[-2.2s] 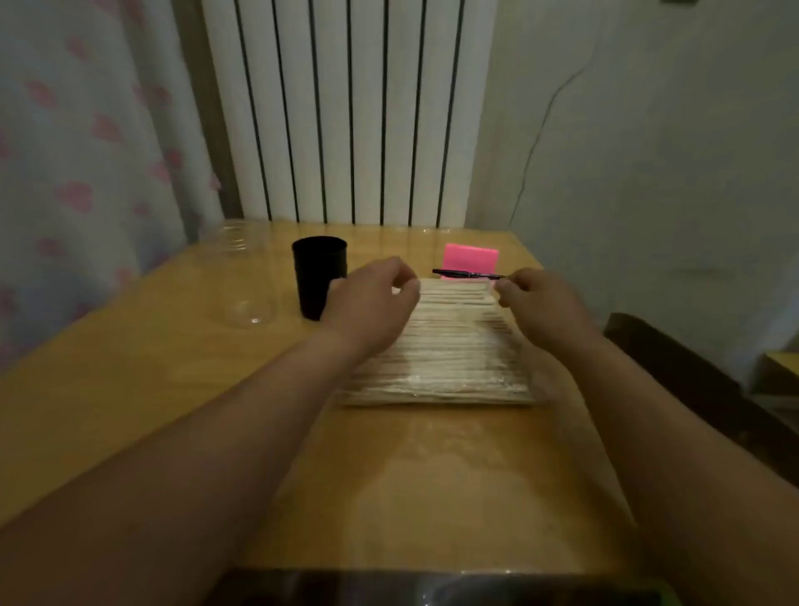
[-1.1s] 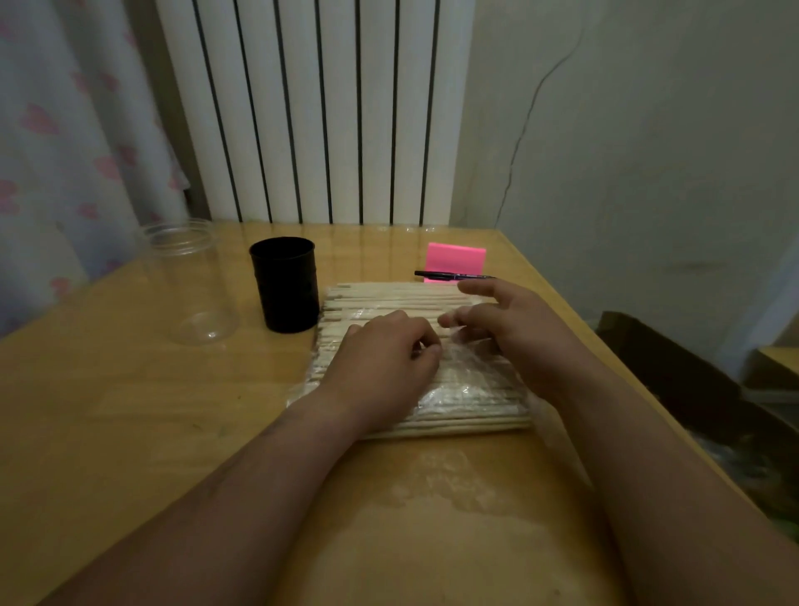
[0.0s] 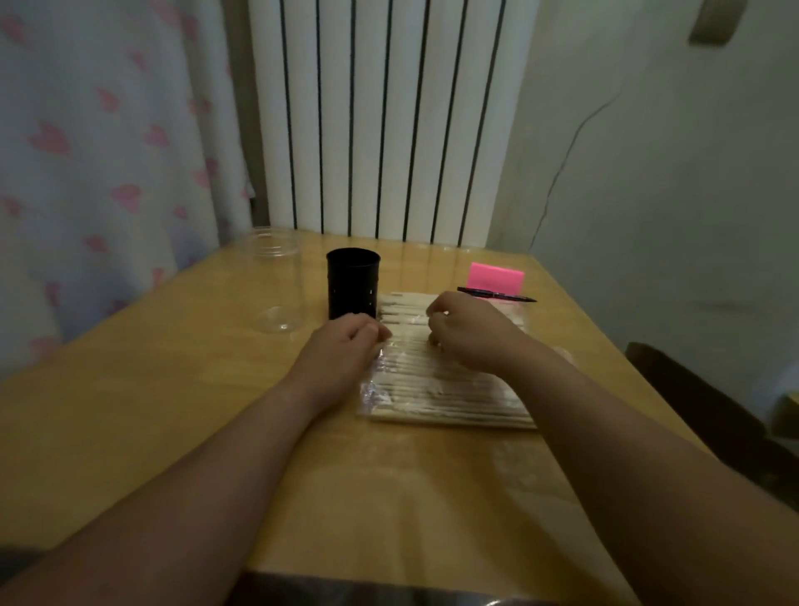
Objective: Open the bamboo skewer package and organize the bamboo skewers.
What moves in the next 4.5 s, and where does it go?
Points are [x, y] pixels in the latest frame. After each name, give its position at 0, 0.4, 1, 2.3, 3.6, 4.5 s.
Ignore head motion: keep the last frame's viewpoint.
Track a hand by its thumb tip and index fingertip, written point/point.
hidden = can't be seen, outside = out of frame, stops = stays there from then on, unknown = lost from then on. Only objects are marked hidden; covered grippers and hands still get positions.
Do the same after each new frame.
clear plastic skewer package: [447, 377] [438, 375] [443, 369] [474, 420] [453, 432] [450, 468]
left hand: [375, 326]/[392, 339] [381, 343]/[389, 358] [400, 327]/[401, 351] [417, 410]/[439, 459] [423, 372]/[414, 381] [381, 301]/[323, 272]
right hand: [437, 316]/[429, 322] [425, 324]/[423, 332] [411, 314]/[408, 295] [573, 382]/[541, 415] [484, 425]/[460, 382] [462, 424]/[438, 372]

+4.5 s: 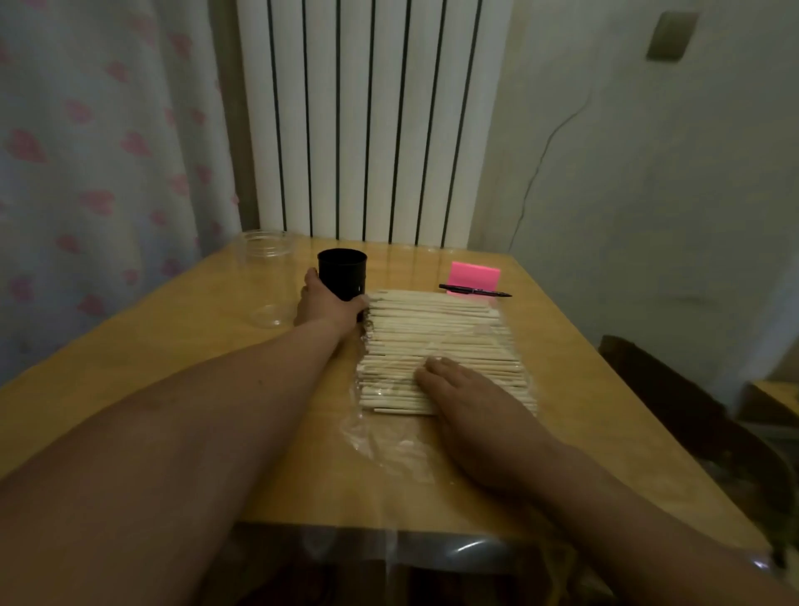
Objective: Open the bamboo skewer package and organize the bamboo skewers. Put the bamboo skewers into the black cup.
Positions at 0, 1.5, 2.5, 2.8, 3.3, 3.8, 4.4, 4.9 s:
black cup: [343, 279] [315, 338] [315, 339] [307, 340] [319, 357] [334, 363] [333, 368] [318, 361]
bunch of bamboo skewers: hidden [423, 402] [421, 396] [440, 417] [469, 380] [561, 371] [412, 333] [374, 324]
left hand: [367, 297]/[312, 271] [342, 367]/[292, 316] [341, 368]/[291, 321] [333, 367]/[281, 318] [340, 394]/[293, 331] [344, 405]/[310, 328] [347, 410]/[313, 331] [340, 400]/[291, 331]
right hand: [440, 401]/[419, 356] [433, 417]/[431, 385] [445, 399]/[433, 376] [461, 415]/[447, 394] [454, 386]/[465, 386] [549, 352]/[545, 361] [367, 322]/[371, 346] [429, 324]/[424, 366]

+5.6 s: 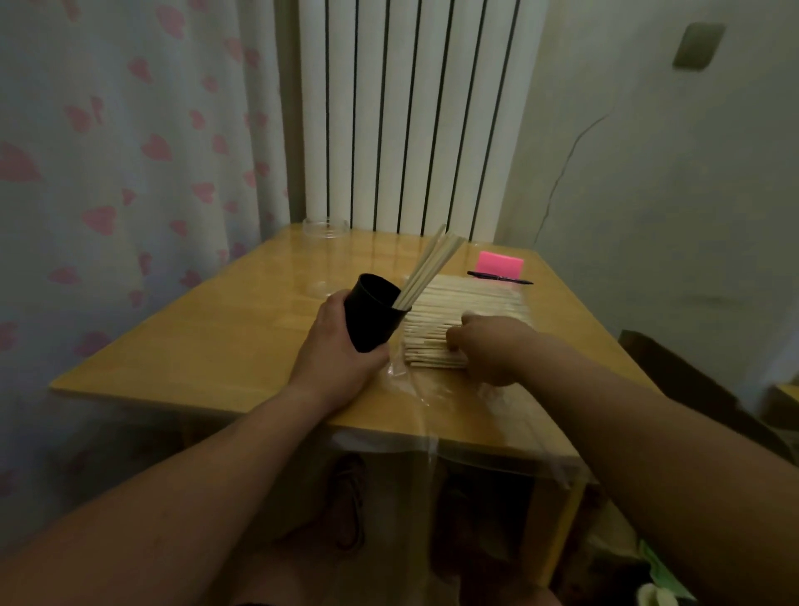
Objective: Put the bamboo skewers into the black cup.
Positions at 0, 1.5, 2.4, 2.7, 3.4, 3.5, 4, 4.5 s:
bunch of bamboo skewers: [452, 359] [449, 358] [527, 241] [445, 273] [426, 289] [426, 289] [420, 283] [421, 284]
right hand: [470, 366]/[453, 345] [450, 363]/[445, 344] [530, 214]/[512, 233] [445, 255]/[443, 269] [425, 241]/[462, 221] [427, 246]/[456, 228] [469, 313]/[469, 343] [472, 359]/[469, 348]

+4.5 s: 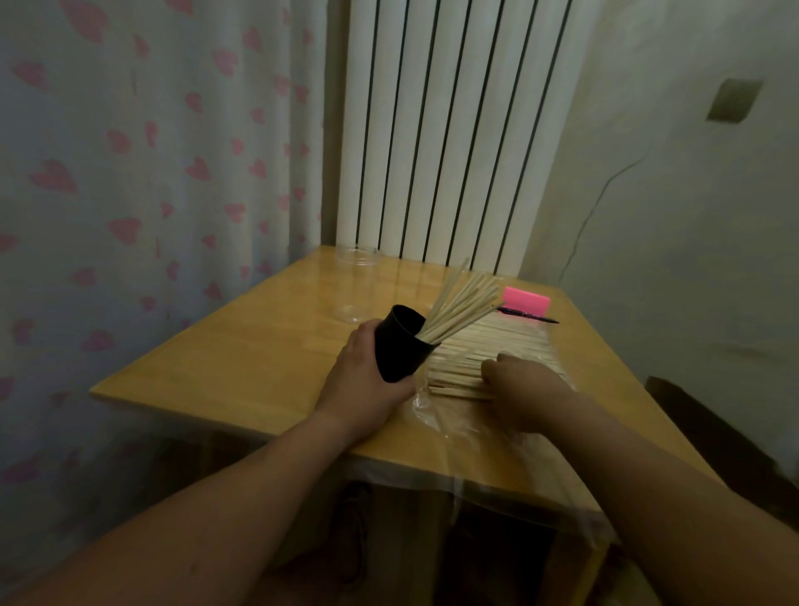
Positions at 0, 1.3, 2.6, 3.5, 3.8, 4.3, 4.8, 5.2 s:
bunch of bamboo skewers: [481, 390] [472, 399] [563, 306] [459, 312] [450, 318] stops
right hand: [496, 397]/[494, 385] [492, 411]/[483, 393] [553, 282]/[534, 313] [469, 252]/[479, 267] [485, 255]/[483, 264] [496, 357]/[510, 400] [492, 407]/[487, 382] [492, 407]/[481, 385]

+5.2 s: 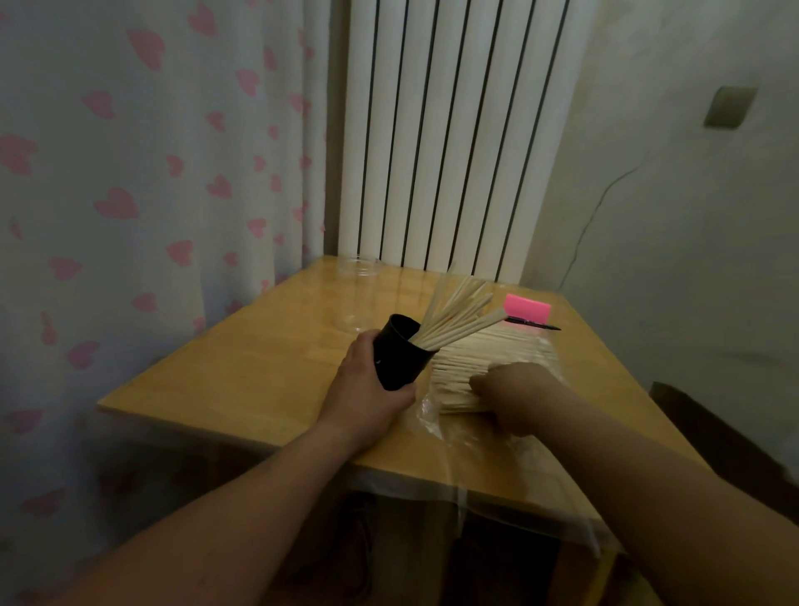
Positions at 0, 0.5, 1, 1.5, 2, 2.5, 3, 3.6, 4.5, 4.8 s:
bunch of bamboo skewers: [479, 402] [492, 391] [551, 349] [549, 267] [468, 299] [450, 318] [448, 318] [449, 321] stops
right hand: [495, 416]/[484, 394] [483, 390]/[493, 378] [539, 321]/[527, 355] [546, 241]/[529, 261] [451, 273]/[464, 253] [501, 241]/[496, 243] [498, 262]/[477, 263] [462, 250]/[449, 277] [527, 324]/[521, 351] [499, 412]/[482, 382]

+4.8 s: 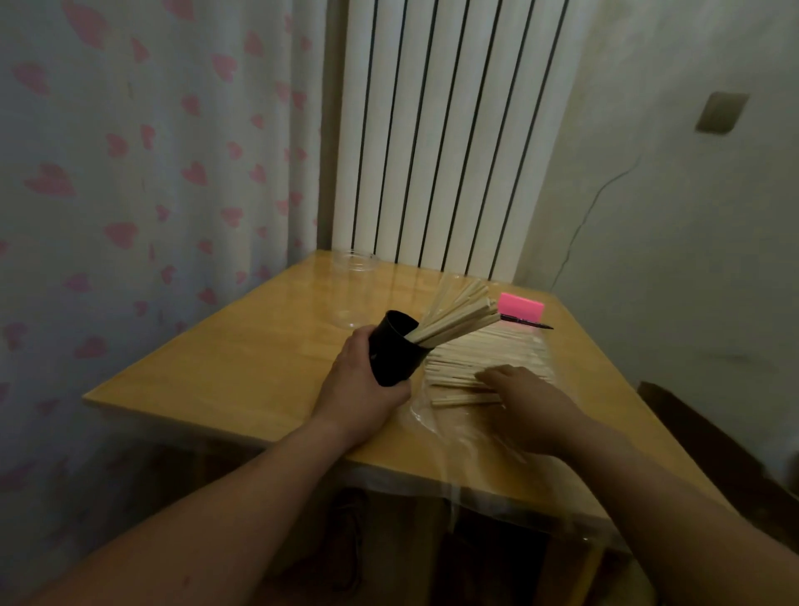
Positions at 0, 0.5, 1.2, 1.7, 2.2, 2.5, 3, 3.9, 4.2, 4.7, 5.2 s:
black cup: [395, 350] [396, 349] [396, 350] [394, 350] [396, 350] [397, 349] [399, 351] [398, 351] [395, 351] [411, 360] [404, 354]
bunch of bamboo skewers: [484, 397] [472, 387] [473, 394] [489, 398] [563, 324] [651, 245] [481, 291] [450, 312] [442, 312] [450, 312] [449, 322]
left hand: [410, 382]/[381, 329] [411, 383]/[383, 329] [410, 381]/[382, 329] [410, 381]/[381, 327] [410, 381]/[382, 328] [411, 382]/[383, 327] [412, 384]/[387, 330] [411, 383]/[386, 328] [411, 382]/[383, 330] [418, 390]/[399, 331] [414, 386]/[391, 330]
right hand: [493, 409]/[476, 379] [487, 400]/[475, 378] [485, 402]/[477, 390] [489, 395]/[480, 373] [554, 297]/[539, 329] [640, 226]/[623, 238] [466, 276]/[475, 282] [498, 258]/[487, 253] [512, 273]/[491, 276] [425, 300]/[434, 296] [448, 286]/[459, 285]

